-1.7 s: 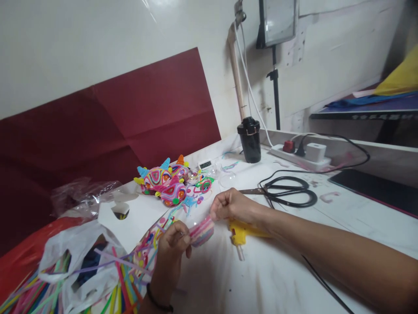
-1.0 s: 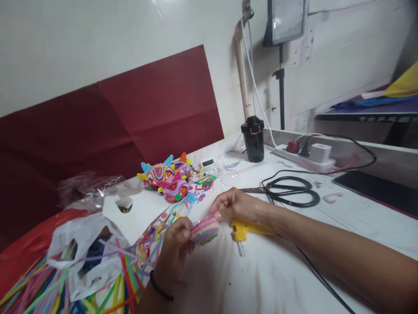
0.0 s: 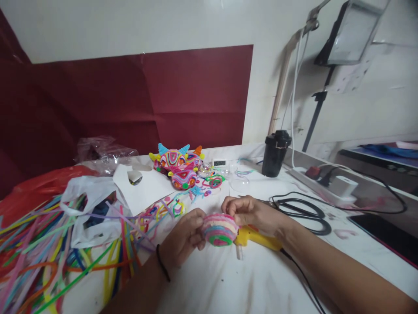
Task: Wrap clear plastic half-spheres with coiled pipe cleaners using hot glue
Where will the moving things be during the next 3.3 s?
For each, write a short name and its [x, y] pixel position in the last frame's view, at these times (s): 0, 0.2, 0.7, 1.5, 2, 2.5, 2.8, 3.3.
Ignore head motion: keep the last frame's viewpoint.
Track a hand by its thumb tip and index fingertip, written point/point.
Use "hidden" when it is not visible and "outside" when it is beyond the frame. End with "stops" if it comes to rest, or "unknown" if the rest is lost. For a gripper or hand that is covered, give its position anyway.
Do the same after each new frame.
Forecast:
clear half-sphere wrapped in pipe cleaners: [219, 229] [220, 227] [222, 225] [217, 222] [214, 219] [213, 219] [212, 218] [207, 212]
left hand: [205, 221]/[203, 221] [205, 218]/[206, 213] [218, 227]/[225, 221] [215, 226]/[212, 231] [211, 221]/[208, 223] [210, 219]/[207, 223] [210, 217]/[206, 221] [202, 210]/[200, 215]
right hand: [233, 223]/[234, 223] [232, 221]/[234, 223] [222, 223]/[227, 228] [220, 222]/[218, 227] [222, 222]/[220, 218] [222, 218]/[222, 223] [219, 216]/[221, 221] [236, 217]/[229, 216]

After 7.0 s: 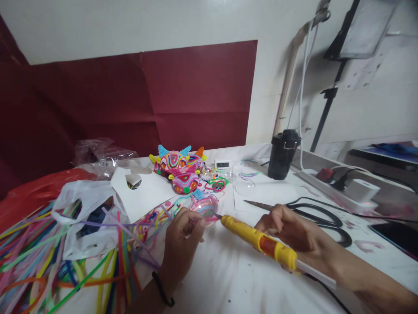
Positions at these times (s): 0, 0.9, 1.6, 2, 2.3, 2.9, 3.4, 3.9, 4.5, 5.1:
clear half-sphere wrapped in pipe cleaners: [204, 208] [207, 210] [207, 211] [209, 214] [209, 214] [212, 218] [211, 218] [211, 216] [211, 215] [203, 214]
yellow hot glue gun: hidden [261, 252] [262, 244] [265, 246] [266, 249] [270, 256] [267, 258] [269, 254] [271, 244] [252, 252]
left hand: [203, 219]/[203, 225] [205, 221]/[205, 227] [203, 218]/[202, 224] [204, 218]/[202, 224] [204, 219]/[202, 225] [207, 224]/[205, 231] [208, 226]/[207, 234] [206, 224]/[205, 231] [204, 221]/[202, 227] [199, 216]/[194, 221]

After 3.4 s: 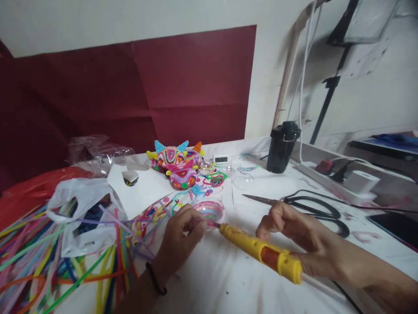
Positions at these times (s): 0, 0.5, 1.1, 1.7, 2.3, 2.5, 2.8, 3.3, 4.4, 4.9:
clear half-sphere wrapped in pipe cleaners: [208, 214] [208, 212] [208, 210] [200, 210] [205, 216] [205, 218] [204, 219] [202, 217] [197, 216] [196, 216]
yellow hot glue gun: [264, 252] [265, 249] [265, 238] [249, 245] [251, 257] stops
left hand: [205, 221]/[204, 229] [203, 220]/[202, 226] [201, 217]/[199, 223] [196, 211]/[191, 217] [202, 218]/[196, 223] [204, 220]/[197, 224] [204, 220]/[197, 224] [205, 222]/[197, 222] [201, 222]/[199, 222] [202, 222]/[199, 223]
right hand: [278, 262]/[282, 234] [280, 261]/[284, 232] [280, 251]/[285, 225] [270, 258]/[255, 242] [224, 226]/[217, 214] [217, 219]/[212, 212] [214, 217]/[212, 209] [215, 217]/[212, 210] [210, 218]/[206, 203] [211, 218]/[206, 202]

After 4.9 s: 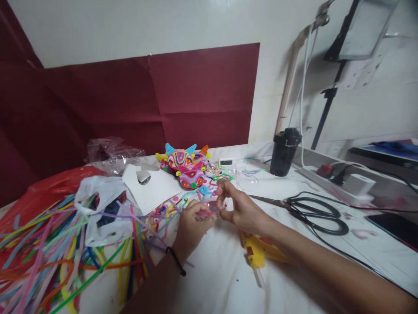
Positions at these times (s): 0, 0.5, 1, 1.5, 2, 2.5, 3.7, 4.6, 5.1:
clear half-sphere wrapped in pipe cleaners: [208, 210] [209, 211] [209, 210] [207, 210] [208, 212] [211, 208] hidden [217, 214] [222, 217]
short pink pipe cleaner piece: hidden hidden hidden hidden hidden hidden hidden [213, 182] [226, 186]
left hand: [213, 216]/[210, 217] [212, 217]/[209, 217] [211, 218]/[210, 217] [210, 216]/[210, 217] [210, 216]/[207, 217] [204, 207]/[201, 211] unknown
right hand: [223, 212]/[219, 197] [222, 213]/[219, 198] [223, 214]/[219, 198] [219, 215]/[217, 196] [218, 215]/[216, 195] [257, 197]/[253, 194] [304, 182]/[298, 187] [208, 184]/[208, 180] [229, 185]/[227, 182]

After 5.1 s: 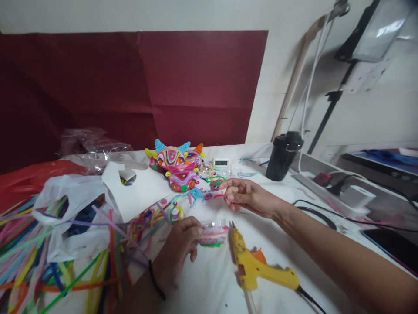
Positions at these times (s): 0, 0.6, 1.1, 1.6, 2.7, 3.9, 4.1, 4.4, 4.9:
clear half-sphere wrapped in pipe cleaners: [213, 233] [210, 229] [205, 230] [203, 228] [197, 218] [198, 216] [201, 221] [206, 225] [207, 228]
short pink pipe cleaner piece: [220, 196] [211, 266] [195, 256] [192, 258] [192, 240] [195, 239] [203, 229] [211, 221] [209, 224]
left hand: [205, 231]/[199, 235] [205, 230]/[201, 236] [200, 227]/[195, 234] [198, 225]/[193, 233] [192, 220]/[189, 227] [194, 221]/[192, 224] [198, 222]/[196, 227] [204, 225]/[200, 230] [207, 228]/[201, 234]
right hand: [224, 197]/[220, 191] [227, 271]/[219, 280] [207, 261]/[198, 272] [205, 264]/[194, 272] [198, 248]/[198, 256] [203, 247]/[197, 257] unknown

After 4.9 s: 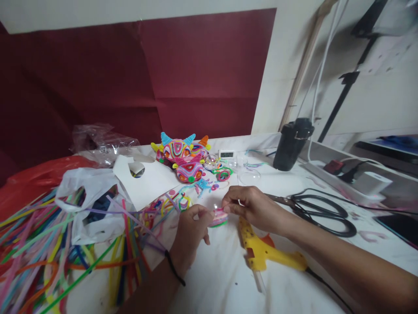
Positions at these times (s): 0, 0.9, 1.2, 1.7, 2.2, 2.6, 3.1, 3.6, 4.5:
short pink pipe cleaner piece: [217, 210] [215, 211] [213, 211] [218, 208] [219, 204] [220, 204] [235, 196] [256, 212] [256, 212]
right hand: [227, 206]/[224, 211] [231, 208]/[224, 214] [228, 210]/[221, 215] [232, 208]/[227, 209] [232, 200]/[232, 201] [236, 206]/[233, 208] [250, 196]/[250, 201] [270, 207]/[265, 211] [225, 179]/[219, 182]

